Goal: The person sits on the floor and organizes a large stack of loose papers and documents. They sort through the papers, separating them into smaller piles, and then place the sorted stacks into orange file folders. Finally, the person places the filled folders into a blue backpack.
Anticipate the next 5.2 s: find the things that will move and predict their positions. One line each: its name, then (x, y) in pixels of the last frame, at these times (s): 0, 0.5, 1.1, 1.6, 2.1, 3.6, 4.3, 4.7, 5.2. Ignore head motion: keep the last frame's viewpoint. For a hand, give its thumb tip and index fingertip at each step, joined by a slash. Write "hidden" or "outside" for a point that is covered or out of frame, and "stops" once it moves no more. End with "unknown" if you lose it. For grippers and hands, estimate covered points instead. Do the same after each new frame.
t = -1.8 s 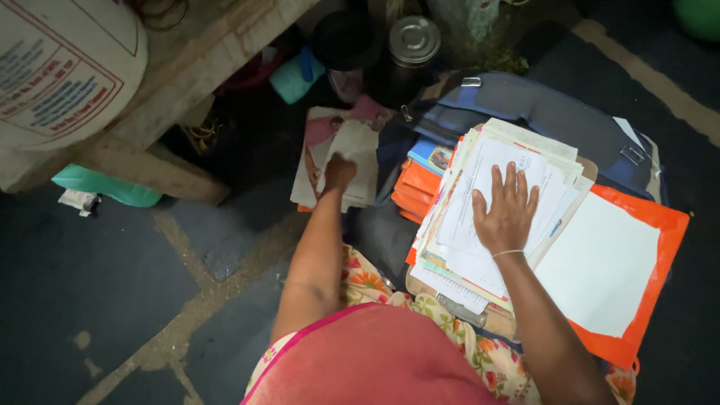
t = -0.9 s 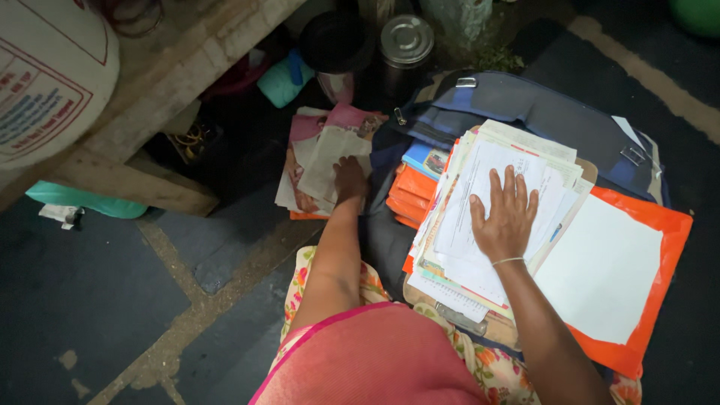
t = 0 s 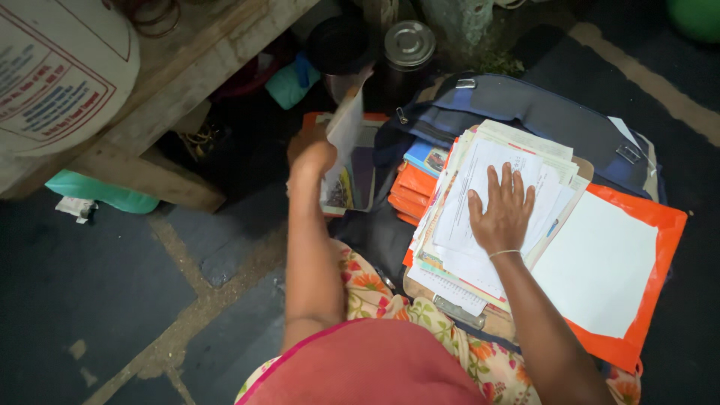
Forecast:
bundle of printed text pages: (344, 126) (516, 135) (503, 220) (502, 214) (496, 207) (493, 193) stops
left hand: (324, 146)/(324, 135) (436, 162)/(441, 151) (464, 187)/(450, 173) (443, 170)/(443, 162) (437, 164)/(439, 165) (493, 218)/(494, 196) (453, 186)/(449, 191) (464, 187)/(454, 193) (422, 158)/(427, 159)
right hand: (472, 194)/(491, 168) (511, 195)/(513, 181) (557, 219)/(575, 200) (566, 204)/(579, 184) (505, 205)/(526, 178) (494, 208)/(501, 191) (479, 200)/(504, 175) stops

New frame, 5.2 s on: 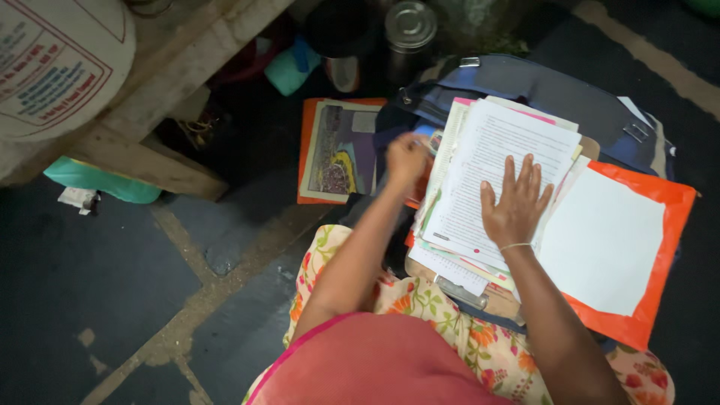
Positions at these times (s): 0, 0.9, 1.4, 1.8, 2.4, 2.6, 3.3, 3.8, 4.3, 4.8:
bundle of pages with purple illustration: (343, 150) (345, 149) (334, 138) (365, 136) (476, 162) (479, 162) (483, 164) (611, 151) (601, 162) (583, 170)
orange cover with white lining: hidden hidden hidden (336, 43) (467, 247) (468, 247) (468, 248) (482, 179) (450, 147) (395, 95)
left hand: (425, 143)/(430, 144) (327, 173)/(295, 165) (310, 159)/(303, 143) (313, 162)/(311, 127) (433, 188)/(432, 172) (437, 189)/(436, 175) (438, 187)/(440, 175) (441, 178)/(443, 167) (401, 154)/(402, 151) (354, 138)/(352, 122)
right hand: (485, 185)/(510, 159) (487, 186)/(514, 160) (485, 188)/(511, 161) (484, 188)/(510, 161) (590, 186)/(587, 176) (541, 192)/(549, 183) (510, 191)/(520, 186) (629, 193)/(632, 187) (620, 201)/(626, 185) (601, 201)/(599, 191)

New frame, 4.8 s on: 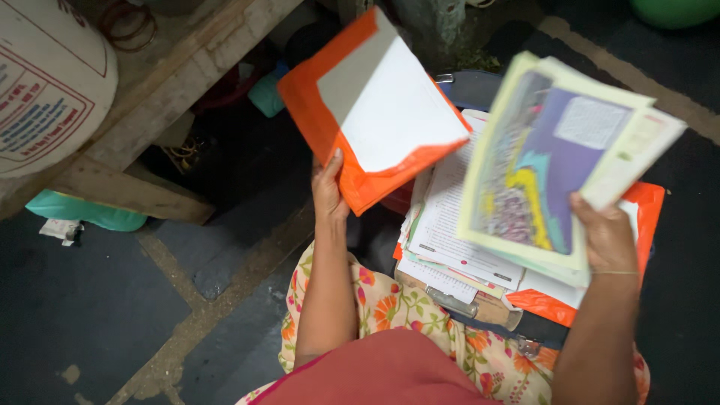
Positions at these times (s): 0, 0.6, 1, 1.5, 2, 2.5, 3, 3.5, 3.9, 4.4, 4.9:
bundle of printed text pages: (444, 225) (444, 225) (444, 225) (444, 225) (444, 225) (444, 225) (444, 225) (444, 225) (444, 225) (517, 101) (530, 115)
bundle of pages with purple illustration: (554, 169) (480, 193) (480, 194) (478, 194) (484, 193) (495, 197) (473, 189) (478, 193) (460, 192) (428, 150) (438, 157)
orange cover with white lining: (557, 295) (557, 295) (557, 295) (557, 295) (589, 247) (609, 238) (596, 234) (594, 228) (520, 201) (479, 206) (482, 215)
orange cover with white lining: (374, 110) (380, 122) (372, 125) (328, 157) stops
stack of loose white papers: (441, 277) (441, 277) (441, 277) (441, 277) (441, 277) (441, 277) (441, 277) (441, 277) (441, 277) (441, 277) (461, 294)
left hand: (339, 152)/(336, 138) (346, 154)/(338, 140) (345, 155)/(336, 141) (387, 176)/(360, 157) (450, 202)/(417, 169) (481, 219)/(470, 171) (527, 234)/(533, 197) (491, 202)/(472, 168) (418, 172)/(433, 180) (442, 182)/(429, 194) (455, 197)/(442, 177)
right hand: (574, 197)/(571, 188) (518, 212)/(566, 189) (444, 210)/(468, 178) (457, 214)/(469, 186) (613, 249)/(625, 250) (649, 235)/(651, 228) (626, 241)/(630, 243) (625, 234)/(616, 227) (498, 202)/(505, 211) (512, 199)/(527, 187) (501, 220)/(500, 201)

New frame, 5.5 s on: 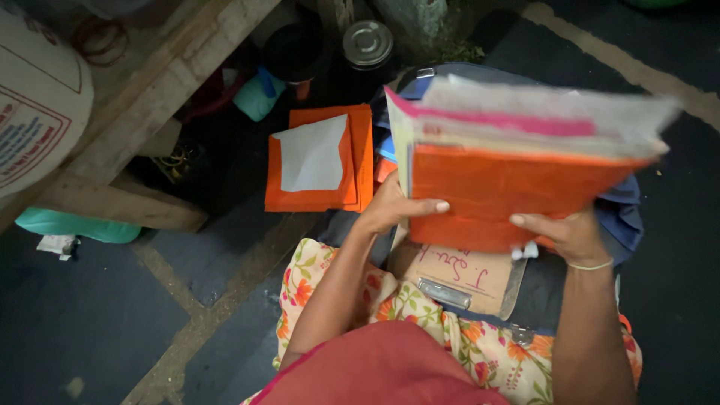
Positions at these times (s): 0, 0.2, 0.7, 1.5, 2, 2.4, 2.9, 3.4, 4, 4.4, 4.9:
bundle of printed text pages: (518, 126) (509, 184) (503, 151) (454, 109) (337, 50) (273, 46) (267, 41) (264, 52) (302, 68) (303, 71) (318, 69)
orange cover with white lining: (506, 197) (514, 209) (508, 198) (463, 201) (398, 133) (371, 105) (364, 98) (362, 101) (384, 116) (383, 118) (394, 121)
orange cover with white lining: (311, 161) (311, 161) (311, 161) (311, 161) (311, 161) (311, 161) (285, 162) (299, 167) (492, 185) (464, 206) (456, 206)
plain orange cover: (361, 158) (361, 158) (361, 158) (361, 158) (361, 158) (376, 169) (396, 186) (418, 204) (553, 217) (492, 257) (443, 285)
stack of loose white papers: (540, 104) (521, 175) (526, 137) (477, 99) (353, 23) (408, 154) (395, 138) (399, 145) (431, 168) (434, 168) (438, 169)
left hand: (441, 209)/(441, 171) (447, 222)/(451, 184) (451, 214)/(453, 179) (433, 217)/(439, 195) (381, 172)/(385, 155) (347, 142)/(357, 131) (341, 137)/(351, 127) (339, 136)/(349, 125) (363, 145)/(373, 135) (364, 147)/(373, 137) (375, 149)/(383, 141)
right hand: (517, 221)/(526, 185) (505, 227)/(516, 190) (504, 222)/(513, 187) (494, 205)/(487, 193) (526, 171)/(525, 167) (421, 202)/(421, 202) (377, 168)/(379, 160) (428, 172)/(429, 156) (524, 240)/(530, 224) (512, 256)/(530, 281) (476, 224)/(508, 200)

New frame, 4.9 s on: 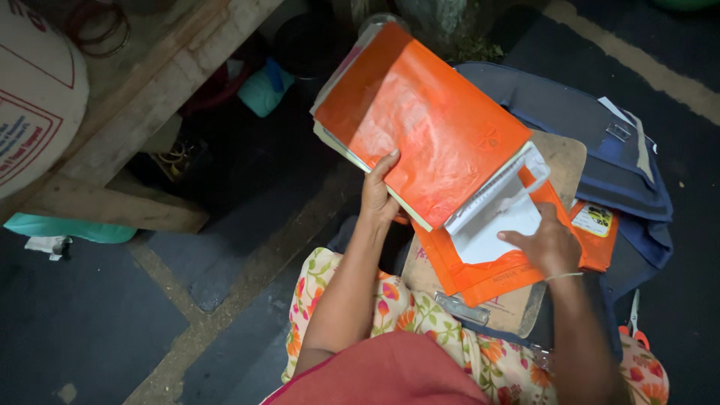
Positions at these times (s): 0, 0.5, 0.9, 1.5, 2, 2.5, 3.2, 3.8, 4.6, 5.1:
bundle of printed text pages: (343, 70) (371, 68) (403, 51) (347, 70) (434, 71) (498, 126) (486, 132) (514, 132) (528, 138) (519, 102)
orange cover with white lining: (419, 126) (442, 134) (455, 139) (422, 126) (475, 158) (497, 214) (490, 217) (502, 218) (499, 219) (494, 198)
orange cover with white lining: (495, 225) (659, 152) (648, 160) (513, 231) (532, 263) (562, 254) (552, 279) (543, 303) (535, 293) (538, 277)
plain orange cover: (506, 279) (506, 279) (506, 279) (506, 279) (506, 279) (506, 279) (506, 279) (456, 336) (437, 319) (428, 311)
stack of loose white papers: (489, 191) (499, 214) (503, 229) (486, 199) (516, 254) (489, 306) (486, 312) (476, 313) (455, 304) (454, 298)
brown clipboard: (489, 308) (489, 308) (489, 308) (489, 308) (489, 308) (489, 308) (489, 308) (489, 308) (530, 360) (512, 338)
left hand: (395, 155)/(403, 145) (412, 162)/(421, 153) (416, 167)/(427, 157) (392, 157)/(402, 146) (440, 180)/(448, 175) (471, 220)/(474, 209) (457, 224)/(405, 200) (470, 219)/(426, 177) (440, 207)/(445, 212) (430, 204)/(420, 177)
right hand: (500, 236)/(534, 210) (670, 236)/(685, 231) (662, 220)/(671, 214) (547, 230)/(549, 220) (565, 231)/(573, 227) (549, 240)/(556, 246) (515, 240)/(543, 213) (518, 243)/(550, 232) (532, 250)/(530, 237) (529, 229)/(534, 207)

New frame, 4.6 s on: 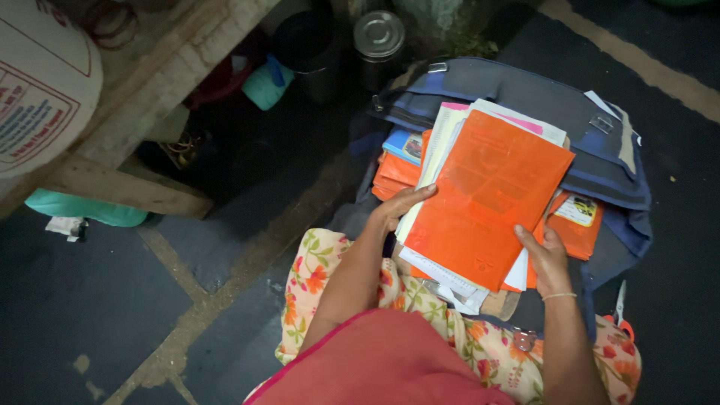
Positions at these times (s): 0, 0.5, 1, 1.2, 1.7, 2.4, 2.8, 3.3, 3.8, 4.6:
bundle of printed text pages: (515, 120) (506, 85) (338, 26) (289, 56) (233, 189) (229, 195) (232, 193) (246, 193) stops
orange cover with white lining: (488, 199) (483, 179) (370, 116) (342, 121) (298, 163) (259, 157) (266, 162) (266, 154) stops
orange cover with white lining: (520, 268) (523, 253) (454, 146) (423, 131) (380, 151) (323, 139) stops
plain orange cover: (419, 272) (409, 259) (369, 224) (358, 220) (326, 260) hidden hidden hidden hidden hidden
stack of loose white papers: (444, 278) (442, 269) (388, 213) (377, 204) (342, 234) (314, 185) (324, 185) (332, 177) stops
brown clipboard: (498, 304) (483, 284) (415, 216) (395, 208) (369, 236) (323, 197) (323, 212) stops
blue backpack: (540, 104) (540, 104) (540, 104) (540, 104) (540, 104) (540, 104) (540, 104) (540, 104) (540, 104) (527, 81)
left hand: (433, 187)/(438, 195) (423, 184)/(415, 160) (326, 151)/(334, 142) (303, 160)/(310, 153) (260, 206)/(269, 196) (244, 187)/(244, 181) (261, 186)/(260, 184) (311, 142)/(314, 146) (415, 177)/(389, 148) (412, 158)/(388, 132)
right hand: (518, 229)/(518, 217) (513, 206)/(519, 186) (472, 133)/(482, 118) (466, 177)/(487, 143) (435, 208)/(464, 151) (435, 209)/(462, 153) (435, 209)/(462, 152) (439, 204)/(460, 159) (520, 178)/(536, 151) (541, 94)/(540, 95)

